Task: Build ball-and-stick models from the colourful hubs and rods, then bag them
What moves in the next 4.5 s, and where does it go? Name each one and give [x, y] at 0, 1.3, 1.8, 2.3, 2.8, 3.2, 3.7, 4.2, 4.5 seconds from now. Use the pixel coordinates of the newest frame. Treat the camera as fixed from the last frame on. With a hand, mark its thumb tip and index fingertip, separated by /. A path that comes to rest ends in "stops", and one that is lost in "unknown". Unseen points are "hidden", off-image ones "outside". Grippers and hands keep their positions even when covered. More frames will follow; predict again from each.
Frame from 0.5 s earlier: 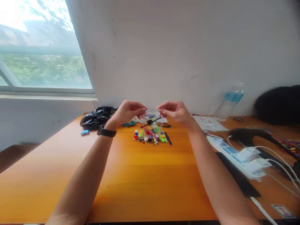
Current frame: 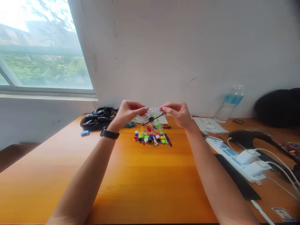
clear zip bag filled with ball-and-stick models: [151, 123] [108, 137] [106, 139] stops
empty clear zip bag: hidden [127, 118] [126, 118] [124, 116] [136, 116] [146, 118] [152, 148] [150, 154] [148, 161]
left hand: [149, 109]/[148, 109] [115, 128]/[115, 125] [122, 123]/[122, 120] [120, 112]/[117, 113] [131, 107]/[131, 104] [138, 109]/[137, 106] [147, 150]/[146, 143] [143, 150]/[142, 140] [146, 157]/[150, 143]
right hand: [163, 108]/[162, 110] [193, 154]/[171, 159] unknown

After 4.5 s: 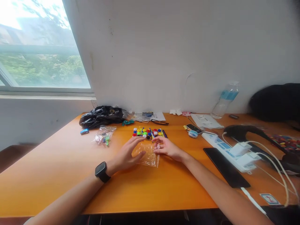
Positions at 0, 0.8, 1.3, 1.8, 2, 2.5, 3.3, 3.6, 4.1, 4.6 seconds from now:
empty clear zip bag: [146, 156] [153, 156] [148, 159] [147, 161] [148, 163] [133, 167] [109, 156] [101, 158] stops
red round hub: [135, 135] [135, 135] [135, 135] [135, 135] [135, 135] [135, 135] [135, 135] [135, 135] [130, 139] [132, 141]
left hand: [144, 152]/[148, 139] [151, 169]/[158, 153] [151, 167]/[159, 151] [146, 164]/[153, 150] [144, 173]/[151, 152] [116, 182]/[126, 157] [111, 157]/[117, 145] [129, 141]/[133, 133] [132, 140]/[131, 141] [138, 145]/[145, 139]
right hand: [154, 153]/[153, 142] [137, 168]/[133, 152] [145, 159]/[145, 145] [151, 164]/[150, 148] [156, 171]/[153, 154] [168, 183]/[164, 161] unknown

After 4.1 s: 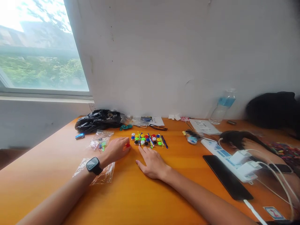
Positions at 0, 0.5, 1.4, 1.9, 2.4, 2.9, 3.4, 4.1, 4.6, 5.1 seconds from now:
red round hub: [127, 145] [129, 148] [132, 152] [146, 159] [150, 158] [149, 159] stops
thin red rod: hidden hidden [145, 155] [155, 158] [153, 153] [146, 153] [147, 152] [147, 157] stops
left hand: [129, 146]/[128, 147] [135, 152]/[143, 145] [135, 152]/[141, 143] [142, 166]/[148, 153] [144, 164]/[152, 161] [143, 155]/[146, 153] [141, 153]/[143, 154] [142, 159]/[145, 160] [143, 160]/[149, 159] [143, 161]/[147, 161]
right hand: [137, 161]/[138, 148] [138, 161]/[139, 155] [143, 159]/[144, 158] [157, 160]/[158, 161] [156, 154]/[153, 155] [151, 153]/[149, 151] [152, 151]/[150, 153] [151, 157]/[152, 159] [150, 156]/[150, 158] [150, 156]/[150, 158]

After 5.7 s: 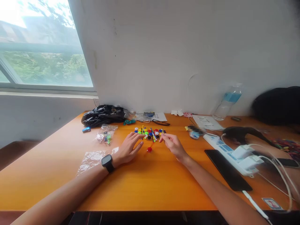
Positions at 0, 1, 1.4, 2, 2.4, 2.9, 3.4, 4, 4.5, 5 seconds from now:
red round hub: [150, 149] [150, 149] [150, 149] [150, 149] [150, 149] [150, 149] [150, 149] [150, 150] [159, 148] [160, 148]
thin red rod: [150, 149] [150, 149] [150, 149] [150, 149] [150, 149] [150, 149] [150, 149] [149, 149] [157, 148] [159, 145]
thin black rod: hidden hidden hidden hidden hidden hidden hidden hidden [137, 133] [145, 142]
left hand: [143, 142]/[147, 138] [136, 140]/[135, 140] [140, 144]/[144, 140] [141, 145]/[144, 142] [142, 145]/[144, 144] [142, 145]/[143, 146] [137, 142]/[140, 142] [135, 139]/[138, 137] [132, 135]/[135, 131] [136, 138]/[140, 135]
right hand: [161, 134]/[160, 143] [156, 139]/[158, 147] [155, 141]/[158, 149] [154, 143]/[157, 151] [154, 144]/[156, 152] [154, 145]/[156, 152] [153, 146]/[157, 153] [153, 153]/[150, 152] [160, 149]/[160, 149] [154, 147]/[151, 142]

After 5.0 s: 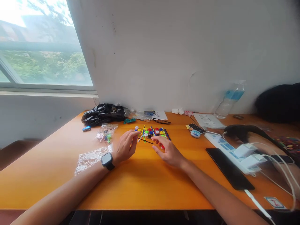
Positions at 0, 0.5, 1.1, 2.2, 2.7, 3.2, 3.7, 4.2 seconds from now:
thin black rod: [145, 141] [146, 144] [155, 136] [147, 149] [151, 150] stops
left hand: [136, 137]/[140, 134] [135, 136]/[138, 129] [144, 149]/[147, 144] [147, 152]/[150, 149] [148, 152]/[151, 153] [147, 153]/[151, 153] [148, 152]/[152, 144] [140, 139]/[145, 137]
right hand: [154, 146]/[151, 141] [150, 149]/[149, 153] [156, 141]/[155, 142] [155, 149]/[154, 149] [156, 150]/[154, 149] [157, 150]/[155, 150] [156, 142]/[156, 146] [165, 129]/[169, 144]

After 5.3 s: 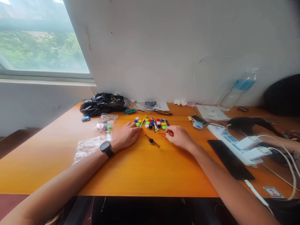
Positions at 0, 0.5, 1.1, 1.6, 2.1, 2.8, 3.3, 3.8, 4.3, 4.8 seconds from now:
black round hub: [151, 141] [151, 141] [151, 141] [151, 141] [147, 143] [167, 130] [169, 131] [168, 133] [166, 139] [167, 137]
thin black rod: [152, 141] [152, 141] [151, 141] [152, 141] [146, 142] [166, 130] [168, 132] [167, 134] [166, 139] [166, 137]
right hand: [168, 134]/[168, 136] [160, 136]/[157, 136] [157, 142]/[151, 141] [156, 142]/[151, 142] [155, 147]/[152, 148] [171, 131]/[169, 130] [173, 130]/[170, 128] [171, 129]/[168, 128] [171, 124]/[170, 126] [165, 140]/[167, 138]

